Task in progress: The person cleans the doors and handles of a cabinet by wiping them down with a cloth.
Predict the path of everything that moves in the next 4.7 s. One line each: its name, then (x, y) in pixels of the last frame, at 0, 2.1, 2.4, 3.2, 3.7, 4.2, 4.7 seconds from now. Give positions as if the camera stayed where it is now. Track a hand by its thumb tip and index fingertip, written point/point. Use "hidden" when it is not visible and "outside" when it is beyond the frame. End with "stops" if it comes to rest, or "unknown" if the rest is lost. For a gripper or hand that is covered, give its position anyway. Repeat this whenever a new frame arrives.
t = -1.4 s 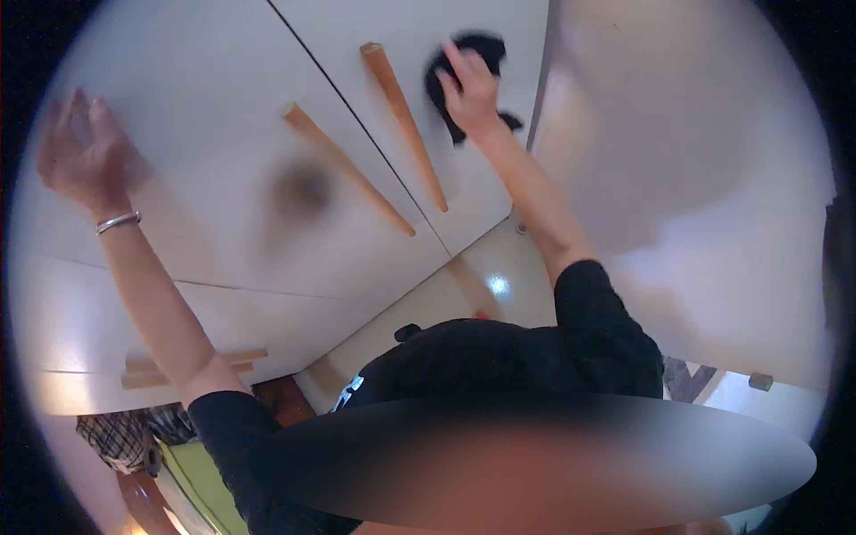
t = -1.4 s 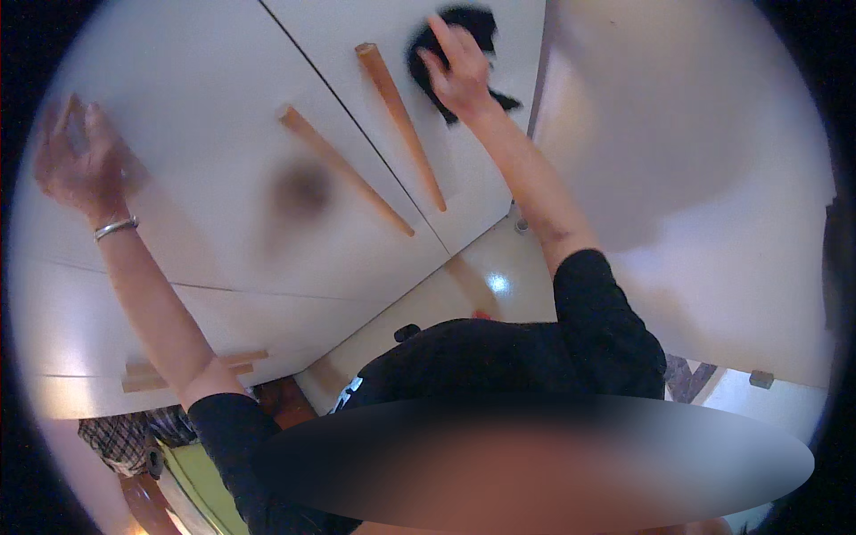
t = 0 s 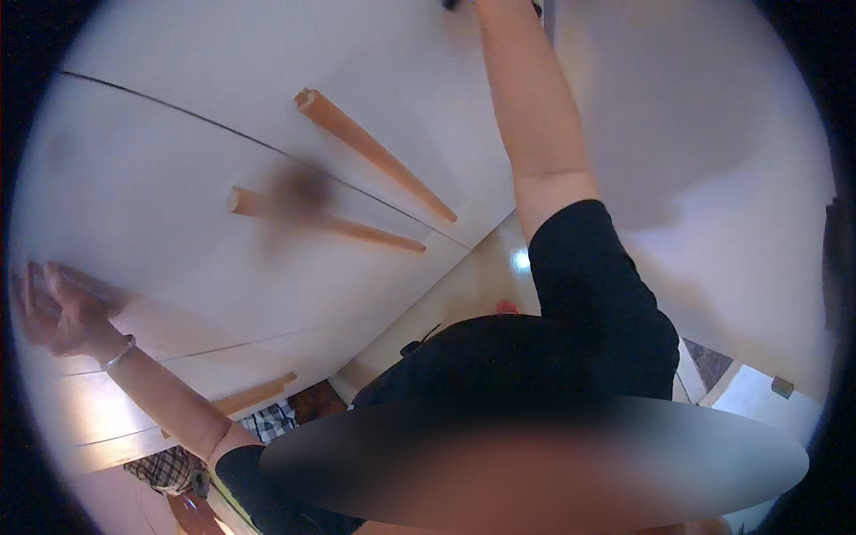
black cloth: (455, 4) (441, 240) (399, 266) (254, 222) (241, 336) (312, 329) (259, 321)
right hand: outside (451, 222)/(447, 223) (400, 245)/(394, 247) (263, 229)/(235, 209) (214, 204)/(187, 198) (229, 176)/(203, 155) (177, 290)/(153, 286)

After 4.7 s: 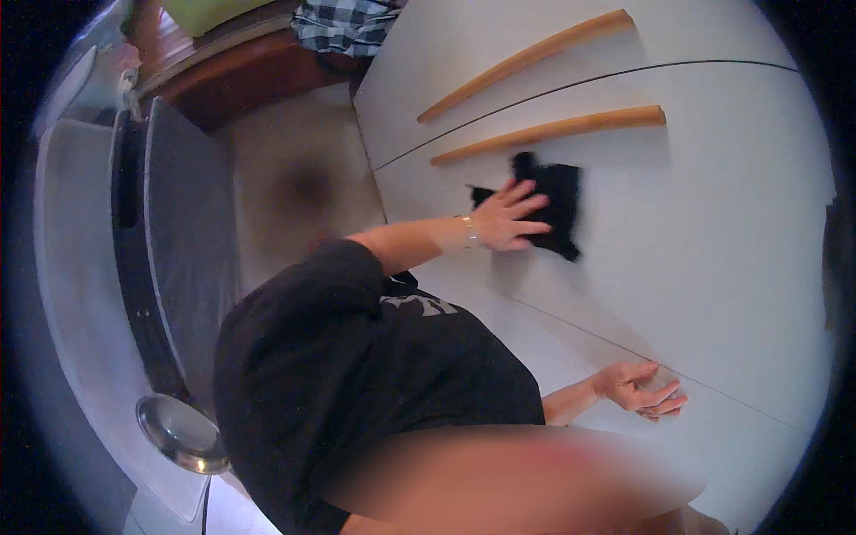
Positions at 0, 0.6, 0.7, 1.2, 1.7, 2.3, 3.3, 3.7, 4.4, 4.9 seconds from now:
black cloth: (546, 205) (421, 148) (434, 137) (510, 97) (736, 76) outside (488, 32) outside (436, 23) hidden
left hand: (524, 246)/(543, 231) (427, 156)/(426, 146) (443, 148)/(441, 138) (523, 152)/(541, 124) (732, 194)/(760, 142) (590, 50)/(619, 36) (499, 67)/(506, 41) (624, 28)/(651, 5) (451, 6)/outside unknown
right hand: (662, 366)/(679, 380) (663, 365)/(681, 380) (660, 373)/(677, 387) (658, 371)/(675, 384) (659, 377)/(675, 387) (656, 384)/(673, 395) (658, 387)/(677, 396) (659, 385)/(677, 396) (662, 389)/(679, 401) (659, 393)/(675, 404)

